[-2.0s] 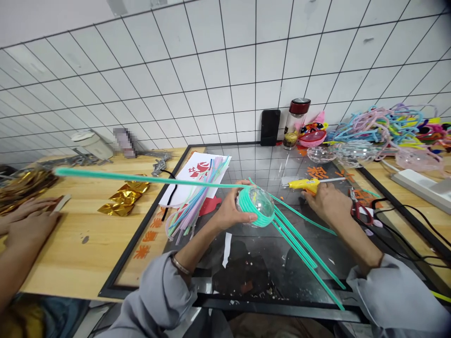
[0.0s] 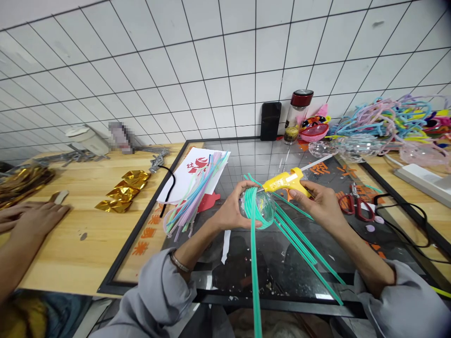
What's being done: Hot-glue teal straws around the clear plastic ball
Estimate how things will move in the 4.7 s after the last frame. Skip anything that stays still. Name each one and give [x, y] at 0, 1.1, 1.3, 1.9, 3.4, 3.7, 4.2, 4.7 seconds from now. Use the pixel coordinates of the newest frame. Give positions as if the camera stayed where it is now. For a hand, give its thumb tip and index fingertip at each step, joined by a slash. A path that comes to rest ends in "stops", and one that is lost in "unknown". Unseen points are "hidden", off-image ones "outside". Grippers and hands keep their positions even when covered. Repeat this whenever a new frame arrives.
left hand: [263, 228]/[257, 187] [262, 228]/[246, 196] [262, 228]/[247, 197] [262, 229]/[247, 196] [263, 230]/[252, 191] [262, 230]/[254, 190] stops

